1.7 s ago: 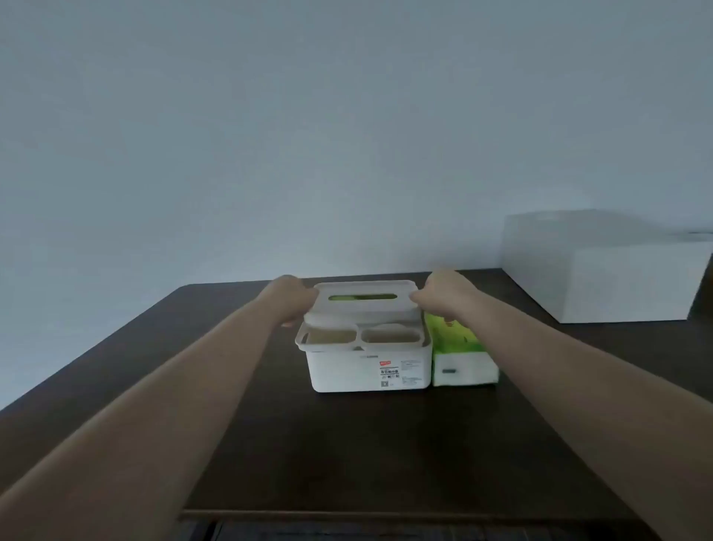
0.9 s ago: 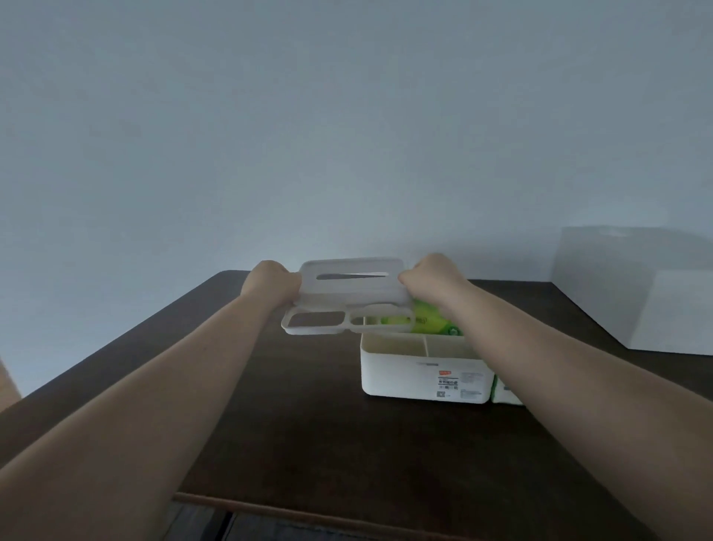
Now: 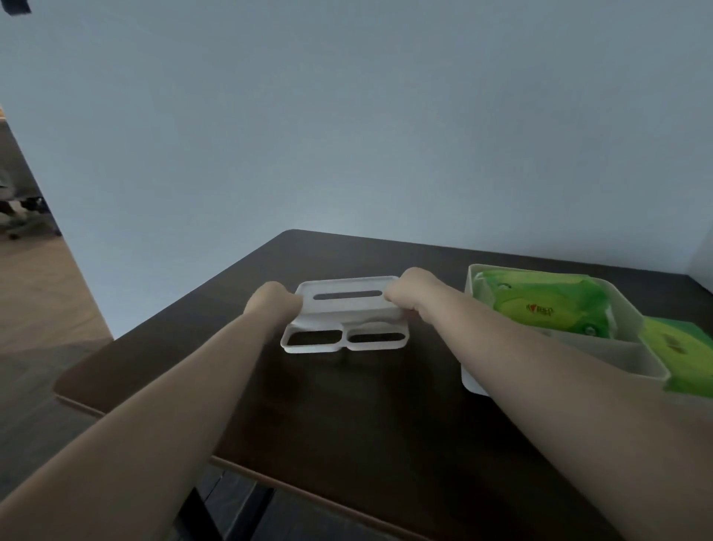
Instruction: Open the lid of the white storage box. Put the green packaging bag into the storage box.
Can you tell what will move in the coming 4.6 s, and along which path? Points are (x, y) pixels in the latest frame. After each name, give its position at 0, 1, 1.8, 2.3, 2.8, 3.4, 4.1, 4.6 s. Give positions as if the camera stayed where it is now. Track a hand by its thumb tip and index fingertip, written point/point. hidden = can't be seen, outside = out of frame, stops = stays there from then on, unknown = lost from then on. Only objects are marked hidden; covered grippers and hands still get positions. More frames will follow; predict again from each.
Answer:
white slotted box lid: (346, 312) (389, 309) stops
flat green tissue bag: (543, 303) (543, 303) (571, 304) (578, 237) (512, 232) (463, 276) (469, 289) (469, 289)
full green tissue pack: (680, 355) (680, 355) (680, 355) outside (709, 272) (581, 282) (582, 301) (581, 293)
left hand: (289, 301)/(282, 310) (414, 259)/(411, 273) (480, 279)/(481, 285) (485, 201)/(485, 220) (440, 217)/(437, 230) (411, 274)/(414, 279) (384, 268)/(390, 268) (322, 289)/(324, 290)
right hand: (399, 294)/(397, 302) (530, 242)/(538, 246) (655, 327)/(672, 349) (653, 371)/(647, 321) (655, 270)/(683, 210) (554, 310)/(510, 247) (533, 310)/(504, 265) (429, 270)/(425, 269)

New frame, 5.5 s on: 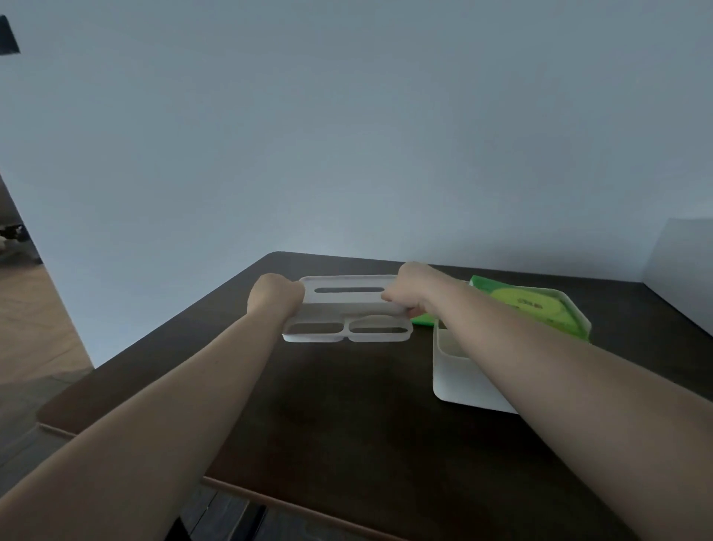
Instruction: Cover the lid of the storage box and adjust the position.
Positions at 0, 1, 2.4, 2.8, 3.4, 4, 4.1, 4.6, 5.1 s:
white slotted box lid: (348, 306) (539, 315) (517, 316) (519, 316) (526, 322) (538, 323) (541, 324) (586, 307) (646, 268)
white storage box: (490, 359) (490, 359) (490, 359) (490, 359) (499, 366) (501, 363) (502, 363) (543, 349) (614, 309)
full green tissue pack: (528, 308) (528, 308) (528, 308) (528, 308) (525, 306) (535, 307) (538, 307) (584, 292) (645, 258)
left hand: (288, 292)/(286, 299) (442, 280)/(444, 285) (437, 284)/(434, 274) (435, 286)/(443, 271) (442, 289)/(430, 295) (450, 300)/(439, 322) (449, 325)/(443, 334) (479, 312)/(488, 330) (561, 287)/(559, 295)
right hand: (394, 298)/(393, 303) (578, 308)/(578, 314) unknown

